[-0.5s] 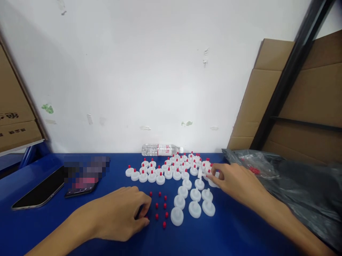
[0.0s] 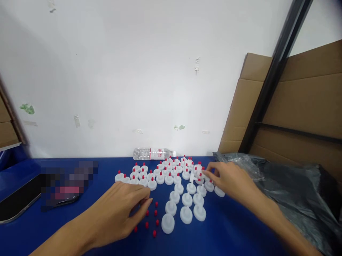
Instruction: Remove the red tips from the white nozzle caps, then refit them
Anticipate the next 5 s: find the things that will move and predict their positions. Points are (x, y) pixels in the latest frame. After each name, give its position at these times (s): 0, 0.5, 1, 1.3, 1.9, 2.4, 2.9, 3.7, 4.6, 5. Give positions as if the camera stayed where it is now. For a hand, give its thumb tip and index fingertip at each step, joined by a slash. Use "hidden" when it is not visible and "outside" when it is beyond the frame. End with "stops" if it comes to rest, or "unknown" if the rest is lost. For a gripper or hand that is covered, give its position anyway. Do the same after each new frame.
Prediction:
white nozzle cap: (220, 191) (222, 195) (198, 173) (173, 222) (195, 174) (191, 178) (187, 179) (186, 185) stops
small red tip: hidden hidden (195, 174) (165, 225) hidden hidden hidden hidden hidden hidden
small red tip: hidden (211, 174) (211, 174) (211, 174) hidden hidden hidden hidden (211, 180) (214, 181)
left hand: (149, 199)/(138, 213) (148, 203)/(143, 216) (150, 205)/(146, 216) (167, 229)/(162, 225) (132, 170)/(117, 194) (142, 185)/(134, 200) (135, 186)/(139, 194) (132, 194)/(136, 201) unknown
right hand: (207, 173)/(209, 177) (220, 190)/(222, 192) (197, 175)/(191, 169) (170, 238)/(169, 211) (193, 179)/(191, 174) (189, 177)/(187, 177) (188, 178)/(186, 181) (188, 178)/(188, 183) (215, 190)/(208, 181) (214, 187)/(213, 185)

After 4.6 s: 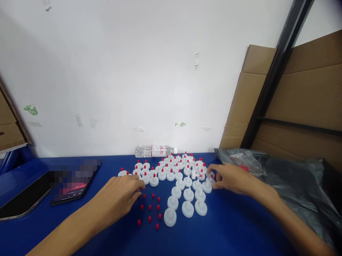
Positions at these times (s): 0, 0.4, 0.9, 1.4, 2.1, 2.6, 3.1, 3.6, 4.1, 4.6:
white nozzle cap: (211, 180) (212, 178) (202, 162) (174, 236) (198, 165) (210, 176) (212, 185) stops
small red tip: (212, 176) (215, 176) (199, 155) hidden hidden hidden hidden hidden (131, 209) (131, 209)
right hand: (216, 185)/(209, 177) (215, 182)/(214, 181) (201, 161)/(201, 165) (169, 244)/(173, 235) (199, 166)/(197, 164) (211, 171)/(214, 174) (208, 171)/(209, 174) (192, 173)/(192, 171) (192, 173)/(197, 181) (194, 171)/(191, 174)

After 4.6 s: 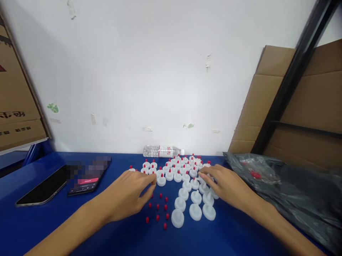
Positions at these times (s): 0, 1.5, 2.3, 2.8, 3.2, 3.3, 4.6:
white nozzle cap: (202, 177) (182, 200) (183, 205) (216, 159) (207, 170) (205, 173) (201, 180)
left hand: (152, 186)/(150, 193) (175, 201)/(173, 197) (180, 196)/(176, 223) (155, 169)/(137, 181) unknown
right hand: (203, 173)/(200, 176) (193, 196)/(180, 191) (184, 207)/(179, 197) (213, 162)/(211, 155) (203, 168)/(204, 169) (203, 170)/(203, 171) (211, 164)/(209, 167)

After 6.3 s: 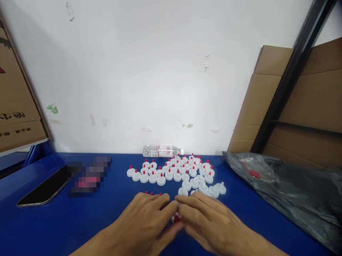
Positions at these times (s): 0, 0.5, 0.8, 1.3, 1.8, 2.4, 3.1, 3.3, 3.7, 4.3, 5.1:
white nozzle cap: (178, 213) (199, 184) (221, 157) (220, 166) (221, 170) (221, 170) (218, 177) stops
white nozzle cap: hidden hidden hidden hidden hidden hidden hidden (215, 167) (206, 161) (183, 207) (216, 164)
small red tip: (176, 219) hidden hidden hidden hidden hidden (155, 198) stops
left hand: (177, 218)/(173, 217) (164, 194)/(156, 214) (158, 182)/(159, 186) (157, 189)/(159, 194) (155, 193)/(158, 200) (154, 194)/(155, 203) (153, 186)/(157, 193) (154, 187)/(157, 193) (158, 187)/(163, 189) (171, 202)/(170, 207) (142, 176)/(146, 180)
right hand: (185, 215)/(177, 209) (200, 184)/(192, 178) (218, 156)/(217, 154) (221, 163)/(222, 164) (223, 167)/(223, 168) (222, 166)/(223, 168) (217, 169)/(219, 172) (214, 165)/(214, 168) (209, 163)/(206, 160) (180, 214)/(175, 201) (214, 161)/(214, 161)

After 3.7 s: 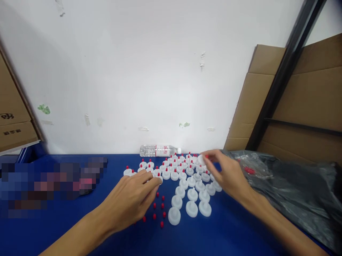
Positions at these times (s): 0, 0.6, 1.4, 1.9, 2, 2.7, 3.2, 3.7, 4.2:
white nozzle cap: (202, 160) (178, 206) (212, 162) (216, 169) (216, 170) hidden hidden hidden (217, 173)
white nozzle cap: hidden hidden hidden hidden hidden (204, 167) (204, 167) (204, 163) (179, 215)
small red tip: hidden (168, 201) hidden hidden hidden (140, 194) stops
left hand: (155, 188)/(160, 189) (168, 202)/(167, 207) (139, 176)/(143, 181) (136, 183)/(136, 190) (134, 184)/(134, 193) (132, 189)/(136, 197) (131, 189)/(138, 195) (153, 183)/(156, 182) (163, 217)/(167, 229)
right hand: (205, 161)/(202, 159) (176, 214)/(172, 200) (211, 160)/(211, 160) (218, 166)/(219, 167) (218, 167)/(219, 170) (205, 163)/(203, 165) (206, 163)/(209, 173) (202, 165)/(199, 160) (178, 225)/(173, 218)

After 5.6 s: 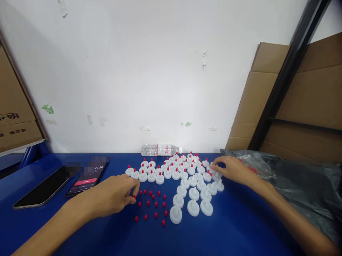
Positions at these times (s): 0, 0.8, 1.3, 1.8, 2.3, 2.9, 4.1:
white nozzle cap: (207, 176) (193, 171) (179, 204) (200, 169) (211, 158) (209, 166) (209, 171)
small red tip: (208, 171) (187, 176) (170, 202) hidden hidden hidden hidden
left hand: (131, 198)/(132, 199) (166, 197)/(160, 196) (170, 205)/(166, 209) (149, 169)/(134, 187) (152, 182)/(145, 191) (153, 180)/(145, 191) (141, 196)/(143, 200)
right hand: (211, 165)/(213, 169) (193, 173)/(194, 167) (180, 219)/(172, 197) (201, 174)/(195, 166) (209, 156)/(210, 156) (209, 162)/(211, 165) (210, 159)/(208, 160)

